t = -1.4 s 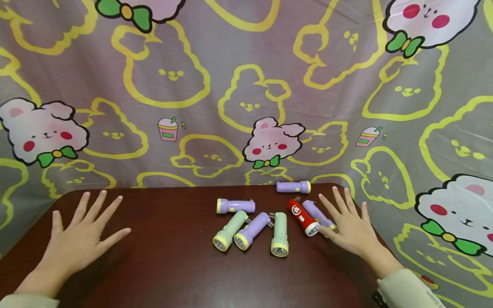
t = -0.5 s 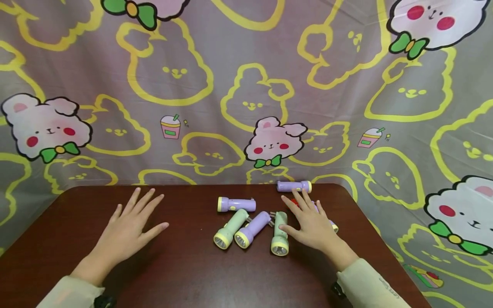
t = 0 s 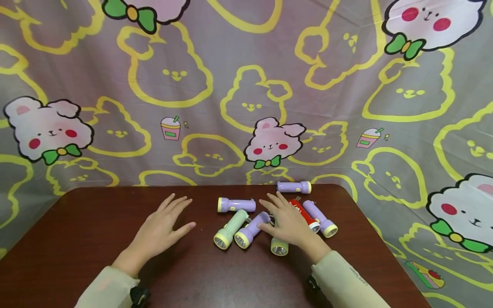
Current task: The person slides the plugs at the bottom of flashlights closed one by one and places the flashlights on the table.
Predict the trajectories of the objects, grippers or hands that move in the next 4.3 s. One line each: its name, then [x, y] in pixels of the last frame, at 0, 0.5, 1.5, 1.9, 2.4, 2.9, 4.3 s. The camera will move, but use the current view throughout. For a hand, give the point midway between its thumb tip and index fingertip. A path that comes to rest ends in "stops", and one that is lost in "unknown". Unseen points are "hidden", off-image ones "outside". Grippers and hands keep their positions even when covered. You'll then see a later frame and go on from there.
mint green flashlight: [230, 230] [230, 230] [231, 230] [231, 230] [230, 229] [227, 226] [228, 215]
left hand: [193, 212] [215, 216] [229, 221] [234, 223] [233, 222] [230, 219] [227, 210]
right hand: [258, 214] [244, 217] [241, 216] [241, 217] [240, 214] [236, 209] [236, 200]

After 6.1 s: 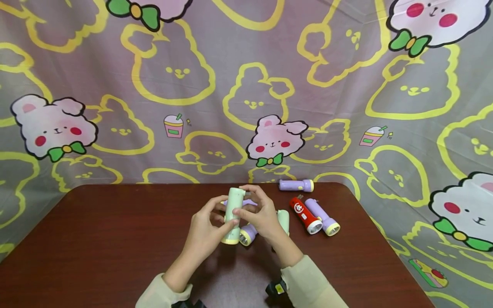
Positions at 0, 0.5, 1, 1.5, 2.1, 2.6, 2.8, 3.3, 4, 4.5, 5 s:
mint green flashlight: [233, 216] [234, 217] [232, 218] [232, 220] [228, 223] [216, 226] [212, 226] [200, 228] [185, 233] [170, 241] [156, 246]
left hand: [233, 210] [234, 211] [233, 212] [232, 213] [228, 216] [217, 219] [212, 220] [200, 221] [186, 226] [172, 234] [159, 238]
right hand: [235, 200] [235, 201] [233, 202] [232, 203] [228, 206] [217, 209] [212, 209] [202, 210] [188, 216] [174, 224] [162, 230]

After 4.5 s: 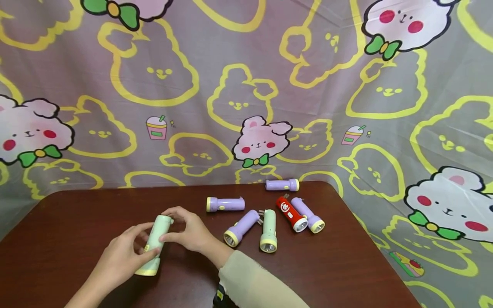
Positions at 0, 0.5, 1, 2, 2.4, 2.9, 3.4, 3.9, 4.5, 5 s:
mint green flashlight: [154, 246] [139, 252] [136, 257] [135, 262] stops
left hand: [156, 238] [143, 243] [141, 249] unknown
right hand: [158, 228] [145, 235] [142, 240] [142, 245] [142, 245] [147, 242] [156, 238] [169, 229] [194, 220] [218, 219]

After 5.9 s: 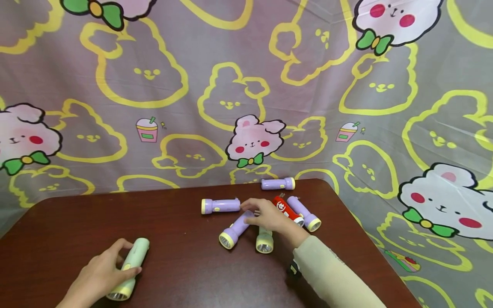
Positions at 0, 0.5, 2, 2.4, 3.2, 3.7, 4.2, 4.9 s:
lavender flashlight: [237, 229] [237, 229] [234, 229] [231, 227] [229, 232] [224, 238] [217, 247] [209, 255]
left hand: [137, 259] [136, 259] [134, 254] [127, 245] [167, 234] [197, 233] [211, 240] [210, 251]
right hand: [241, 214] [244, 214] [243, 221] [239, 217] [236, 220] [230, 226] [223, 233] [213, 239]

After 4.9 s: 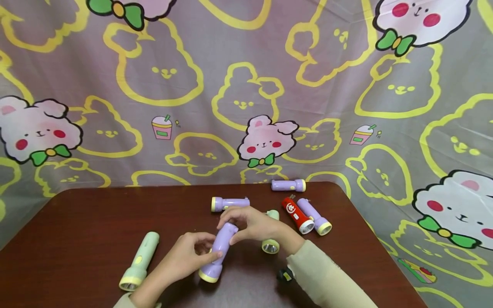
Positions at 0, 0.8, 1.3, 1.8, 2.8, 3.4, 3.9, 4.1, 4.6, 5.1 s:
lavender flashlight: [219, 252] [216, 249] [218, 242] [218, 240] [220, 239] [218, 240] [219, 240] [219, 241] stops
left hand: [220, 248] [217, 246] [219, 239] [220, 236] [220, 236] [218, 234] [219, 234] [219, 236] [221, 238] [222, 239]
right hand: [223, 237] [217, 228] [224, 216] [222, 220] [222, 220] [219, 220] stops

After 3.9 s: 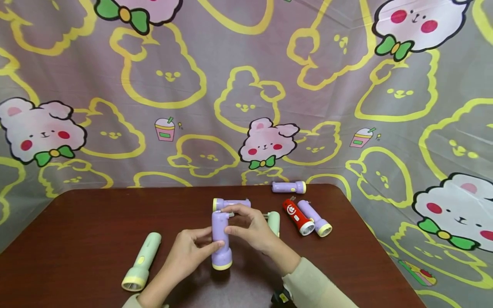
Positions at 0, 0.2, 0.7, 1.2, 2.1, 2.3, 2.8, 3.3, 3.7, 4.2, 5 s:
lavender flashlight: [221, 240] [221, 241] [221, 244] [222, 244] [221, 243] [222, 242] [218, 241] [214, 238] [211, 237] [210, 238] [203, 242]
left hand: [221, 235] [221, 236] [223, 238] [224, 240] [223, 238] [223, 238] [220, 236] [216, 234] [212, 234] [211, 235] [193, 236]
right hand: [222, 221] [222, 222] [222, 223] [222, 225] [221, 224] [222, 224] [220, 222] [219, 217] [214, 221] [211, 221] [204, 225]

